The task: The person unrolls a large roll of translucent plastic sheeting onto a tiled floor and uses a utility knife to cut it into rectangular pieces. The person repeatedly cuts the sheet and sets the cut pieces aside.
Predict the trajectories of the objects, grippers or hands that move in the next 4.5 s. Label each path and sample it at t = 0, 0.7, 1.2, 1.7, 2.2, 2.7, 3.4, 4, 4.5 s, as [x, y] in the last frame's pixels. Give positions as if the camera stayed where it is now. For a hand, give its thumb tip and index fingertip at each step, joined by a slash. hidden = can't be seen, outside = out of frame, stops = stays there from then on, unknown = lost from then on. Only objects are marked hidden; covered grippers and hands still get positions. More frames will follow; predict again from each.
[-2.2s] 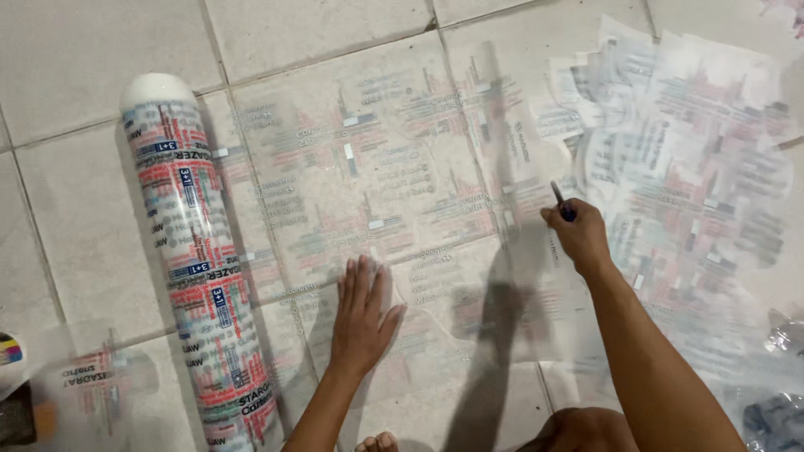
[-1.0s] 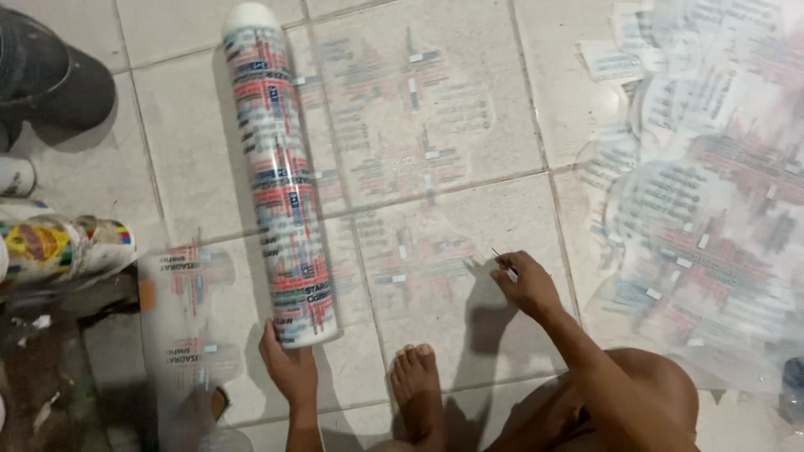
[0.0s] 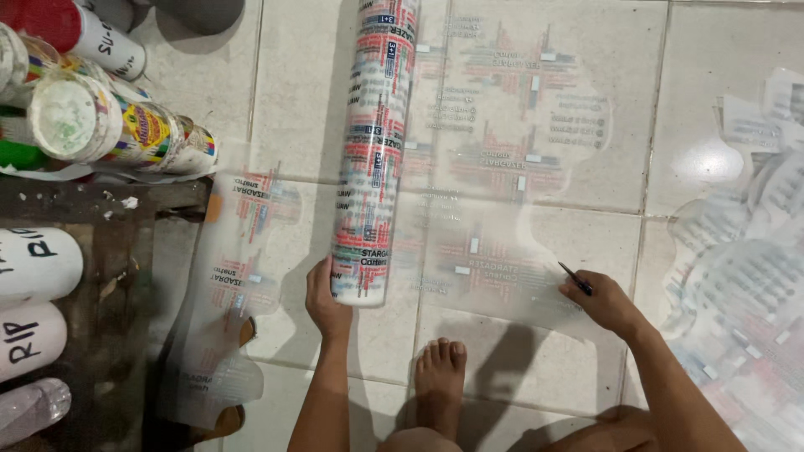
roll of printed plastic sheeting: [374, 141] [371, 144] [376, 145] [331, 142] [334, 155] stops
small blue-handled cutter: [575, 280] [696, 296] [694, 295] [710, 282] [660, 315] [578, 350] [569, 334] [567, 311] [566, 294]
left hand: [343, 278]/[330, 263] [371, 293]/[379, 287] [349, 287]/[333, 271] [326, 289]/[338, 293] [413, 339]/[408, 340] [531, 372]/[549, 335] [532, 370]/[558, 334] [536, 365]/[547, 338] [540, 362]/[539, 342]
right hand: [566, 297]/[575, 305] [677, 311]/[708, 329] [678, 307]/[698, 329] [691, 302]/[726, 316] [649, 332]/[650, 317] [588, 361]/[567, 369] [577, 344]/[562, 367] [575, 322]/[565, 346] [579, 303]/[590, 324]

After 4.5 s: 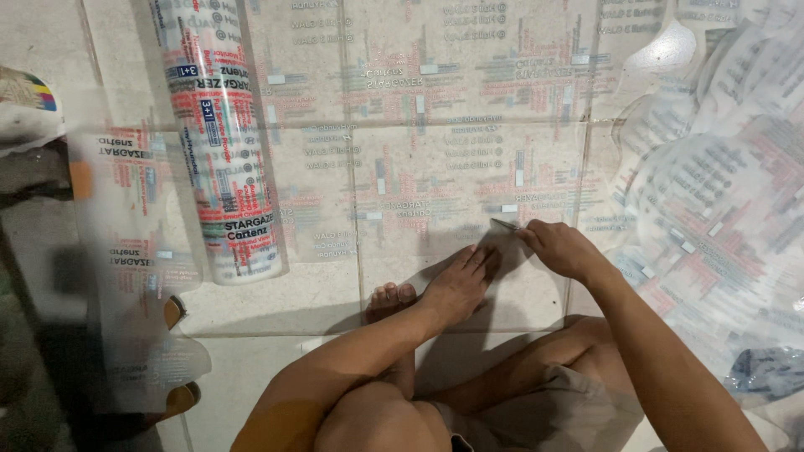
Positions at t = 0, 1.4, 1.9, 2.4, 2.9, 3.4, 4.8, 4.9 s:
small blue-handled cutter: [510, 227] [469, 190] [448, 180] [424, 144] [422, 129] [418, 127] [464, 77] [464, 70]
left hand: [485, 304]/[483, 284] [484, 312]/[497, 271] [482, 310]/[495, 270] [468, 261]/[489, 259] [472, 291]/[490, 274] [478, 295]/[493, 261] [478, 308]/[496, 262] [479, 307]/[495, 262]
right hand: [523, 237]/[535, 255] [481, 202]/[484, 224] [460, 191]/[467, 212] [433, 155]/[414, 173] [432, 140]/[411, 145] [427, 139]/[404, 144] [471, 89]/[458, 115] [471, 83]/[458, 107]

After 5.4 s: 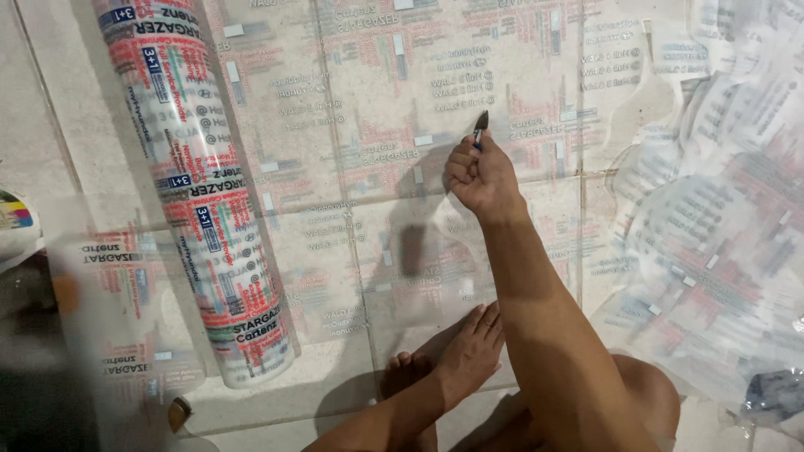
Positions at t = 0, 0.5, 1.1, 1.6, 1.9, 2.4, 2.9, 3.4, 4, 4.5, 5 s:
small blue-handled cutter: [480, 131] [499, 111] [501, 112] [503, 62] [500, 46] [495, 44] [473, 44] [455, 16] outside outside [667, 49]
left hand: [503, 371]/[513, 323] [505, 369]/[516, 324] [491, 159]/[493, 121] [499, 163]/[491, 122] [503, 163]/[494, 119] [526, 148]/[509, 90] [524, 148]/[510, 93] [523, 147]/[509, 98] [524, 148]/[509, 89] [523, 147]/[504, 97] [521, 141]/[508, 90]
right hand: [487, 137]/[473, 147] [509, 121]/[496, 144] [509, 118]/[490, 145] [511, 68]/[505, 106] [519, 55]/[524, 89] [517, 43]/[532, 72] [492, 47]/[501, 80] [466, 18]/[463, 56] outside/[472, 29] outside [639, 53]/[630, 89]

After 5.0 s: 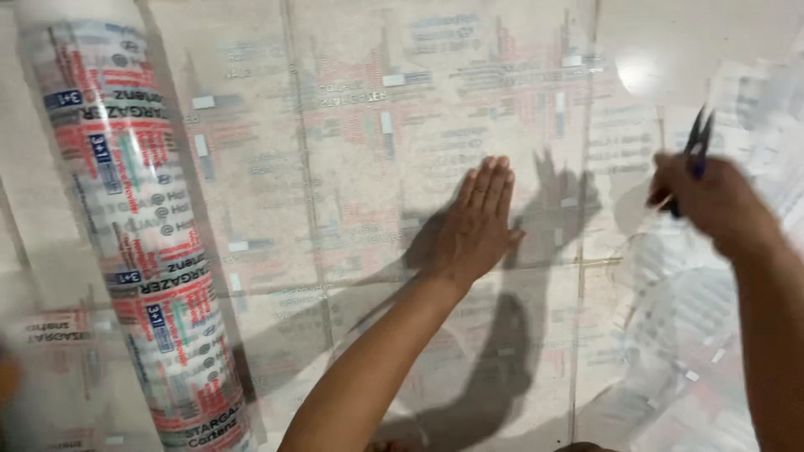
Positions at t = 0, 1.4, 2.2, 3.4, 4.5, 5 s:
roll of printed plastic sheeting: [148, 251] [148, 251] [168, 254] [190, 259] [188, 405] [188, 405]
small blue-handled cutter: [695, 157] outside [517, 395] [680, 426] outside [520, 427]
cut piece of printed plastic: [584, 232] outside [742, 388] stops
left hand: [524, 233]/[513, 178] [390, 407]/[382, 372] outside [248, 436]/[257, 439] outside outside/[480, 427]
right hand: [662, 156]/[649, 192] outside [506, 409]/[514, 423] [651, 438]/outside outside/[575, 443] [527, 449]/outside

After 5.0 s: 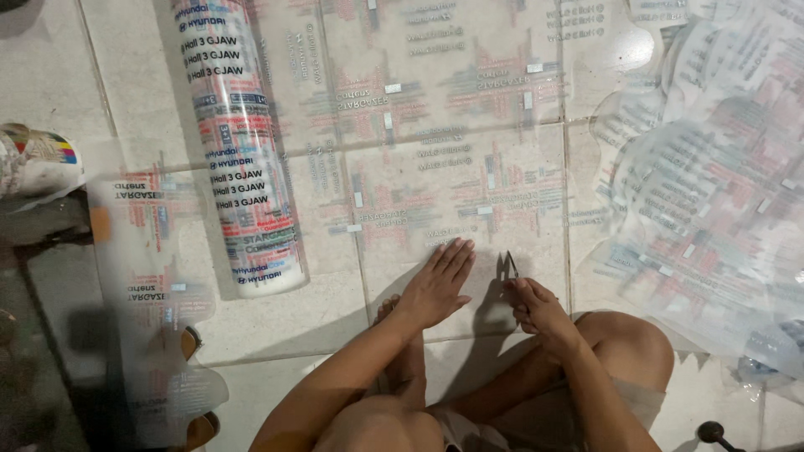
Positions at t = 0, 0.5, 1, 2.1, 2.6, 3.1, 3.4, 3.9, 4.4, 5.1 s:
small blue-handled cutter: [514, 270] [500, 265] [498, 264] [497, 266] [492, 257] [492, 237] [485, 228] [462, 223] [447, 197] [404, 161]
left hand: [472, 305]/[476, 262] [477, 306]/[482, 263] [471, 305]/[483, 268] [475, 300]/[482, 265] [468, 293]/[482, 265] [471, 294]/[479, 265] [475, 300]/[470, 273] [474, 300]/[479, 269] [473, 301]/[477, 265] [469, 296]/[453, 284]
right hand: [520, 285]/[507, 295] [511, 275]/[498, 298] [508, 276]/[496, 299] [509, 271]/[491, 293] [505, 269]/[491, 291] [507, 245]/[506, 270] [500, 234]/[512, 252] [477, 233]/[479, 256] [458, 207]/[457, 232] [417, 172]/[398, 195]

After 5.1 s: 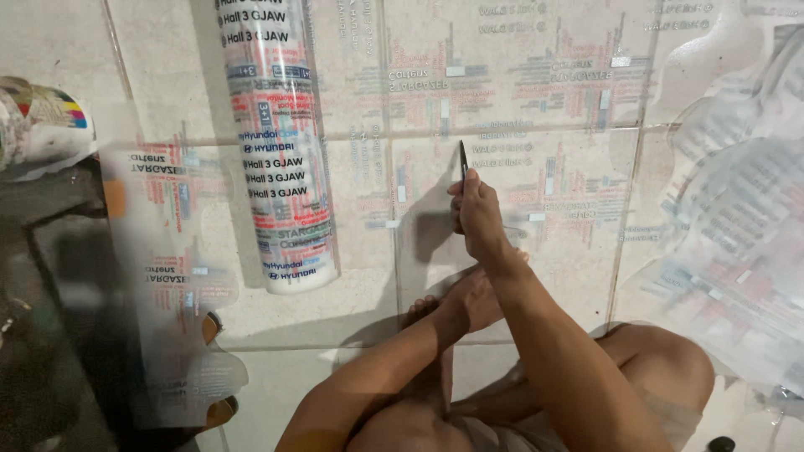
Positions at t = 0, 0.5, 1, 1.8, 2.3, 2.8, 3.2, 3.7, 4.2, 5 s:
small blue-handled cutter: [464, 163] [470, 137] [493, 125] [503, 90] [533, 58] [562, 26] [561, 27] outside outside outside
left hand: [510, 310]/[494, 295] [483, 291]/[487, 282] [514, 313]/[516, 286] [512, 250]/[507, 202] [513, 249]/[508, 200] [523, 235]/[512, 186] [549, 96]/[550, 38] [550, 96]/[547, 39] [544, 99]/[543, 47] [546, 99]/[543, 45]
right hand: [477, 177]/[452, 200] [479, 156]/[454, 155] [506, 140]/[476, 151] [516, 102]/[488, 130] [544, 77]/[518, 75] [575, 34]/[548, 72] [577, 32]/[546, 70] outside/[563, 37] outside/[585, 5] outside

